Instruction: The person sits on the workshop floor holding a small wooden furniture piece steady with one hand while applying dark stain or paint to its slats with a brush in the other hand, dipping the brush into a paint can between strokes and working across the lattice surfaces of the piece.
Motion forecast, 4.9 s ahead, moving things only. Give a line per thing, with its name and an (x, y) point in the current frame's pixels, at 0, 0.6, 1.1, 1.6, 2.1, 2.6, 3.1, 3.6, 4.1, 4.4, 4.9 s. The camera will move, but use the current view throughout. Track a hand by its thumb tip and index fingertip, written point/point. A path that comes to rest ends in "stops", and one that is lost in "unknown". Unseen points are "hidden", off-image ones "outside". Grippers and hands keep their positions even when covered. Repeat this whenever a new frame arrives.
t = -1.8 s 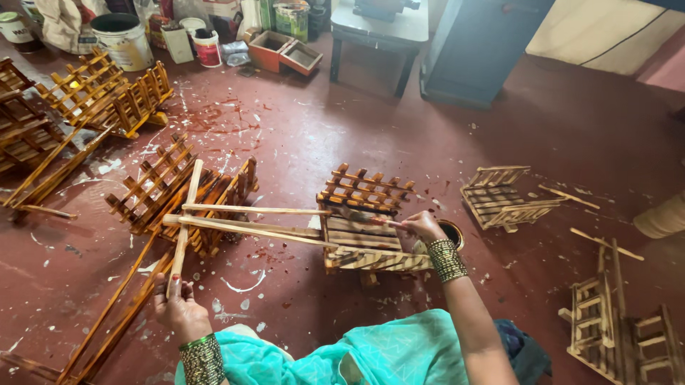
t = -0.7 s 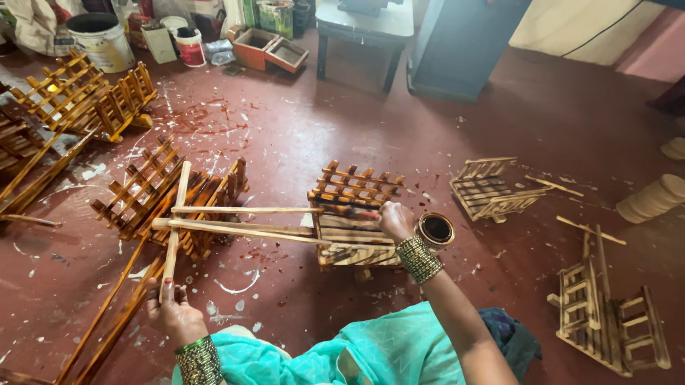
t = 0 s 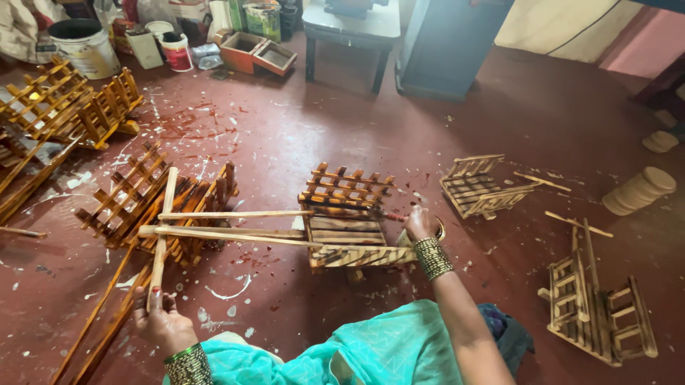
red-handled paintbrush: (398, 218) (372, 223) (374, 223) (352, 216) (377, 219) (368, 212) (338, 201) (381, 211) (342, 210) (350, 205) (386, 215)
right hand: (402, 217)/(410, 215) (384, 224)/(386, 226) (378, 224)/(384, 229) (368, 217)/(366, 215) (389, 223)/(390, 218) (365, 215)/(375, 208) (342, 204)/(354, 198) (391, 210)/(389, 206) (335, 216)/(353, 215) (358, 204)/(363, 206) (397, 212)/(395, 210)

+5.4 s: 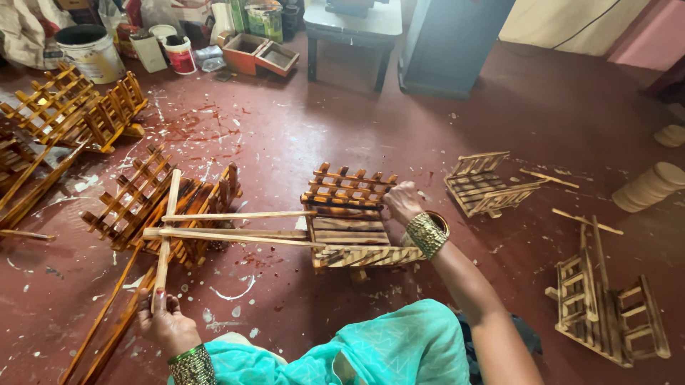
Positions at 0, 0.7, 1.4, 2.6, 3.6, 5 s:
red-handled paintbrush: (385, 202) (351, 196) (348, 199) (357, 216) (340, 202) (441, 222)
left hand: (155, 290)/(142, 291) (160, 288)/(147, 288) (162, 287)/(150, 285) (169, 285)/(154, 284) (178, 282)/(163, 280) (155, 289)/(135, 287)
right hand: (393, 204)/(396, 206) (360, 196)/(362, 199) (351, 195)/(354, 192) (363, 211)/(350, 215) (357, 200)/(349, 200) (439, 214)/(443, 203)

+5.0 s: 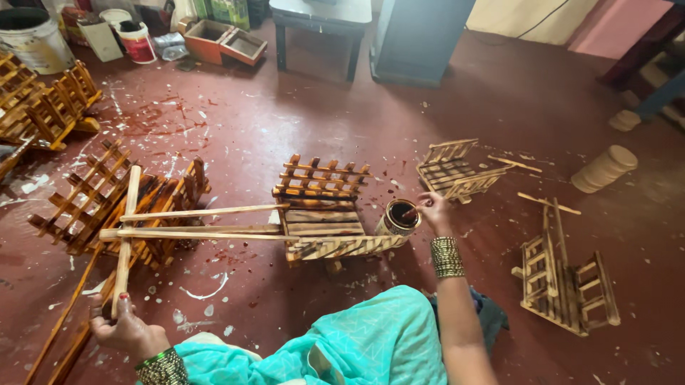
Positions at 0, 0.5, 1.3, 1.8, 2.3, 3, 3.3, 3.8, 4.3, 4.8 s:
red-handled paintbrush: (414, 210) (415, 218) (427, 217) (437, 220) (431, 229) (423, 231) (424, 231) (429, 227) (414, 216) (341, 197)
left hand: (120, 292)/(98, 292) (119, 294)/(108, 293) (124, 291)/(114, 289) (126, 289)/(117, 287) (126, 285)/(117, 285) (125, 283)/(114, 280) (125, 283)/(113, 281) (126, 285)/(114, 284) (133, 285)/(117, 282) (136, 288)/(121, 285)
right hand: (413, 202)/(416, 192) (416, 212)/(421, 211) (430, 216)/(433, 213) (448, 226)/(451, 220) (435, 233)/(439, 230) (430, 236)/(435, 232) (432, 236)/(436, 232) (437, 238)/(441, 235) (439, 227)/(440, 225) (357, 194)/(356, 190)

